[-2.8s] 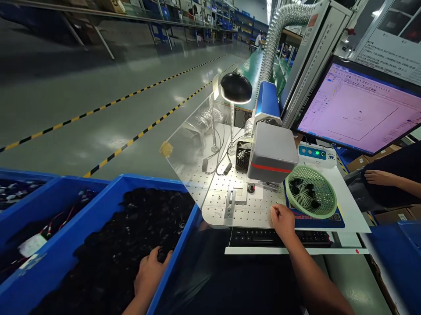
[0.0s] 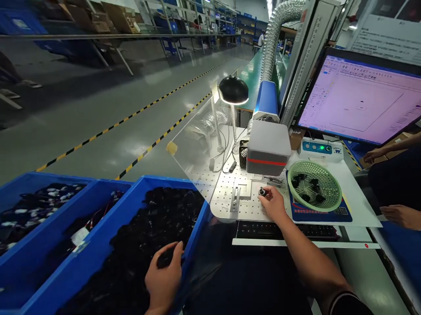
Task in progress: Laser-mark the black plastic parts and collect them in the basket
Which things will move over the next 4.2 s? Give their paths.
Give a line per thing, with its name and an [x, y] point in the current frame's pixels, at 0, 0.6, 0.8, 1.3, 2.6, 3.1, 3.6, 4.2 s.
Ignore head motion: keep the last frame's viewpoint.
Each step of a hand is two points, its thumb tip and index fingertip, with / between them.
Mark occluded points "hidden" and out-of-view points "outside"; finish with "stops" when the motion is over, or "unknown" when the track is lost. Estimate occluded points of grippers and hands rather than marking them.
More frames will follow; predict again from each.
round black plastic part: [262, 192] [258, 188] [258, 186] stops
round black plastic part: [166, 257] [168, 264] [168, 264] [168, 264] [162, 263] hidden hidden [176, 258]
left hand: [184, 244]/[178, 246] [182, 249]/[177, 255] stops
right hand: [260, 197]/[262, 191] [257, 190]/[257, 187] [255, 188]/[256, 189] [255, 188]/[257, 189] [273, 225]/[270, 216] [273, 248]/[269, 238] [268, 251]/[264, 240] [268, 224]/[264, 217]

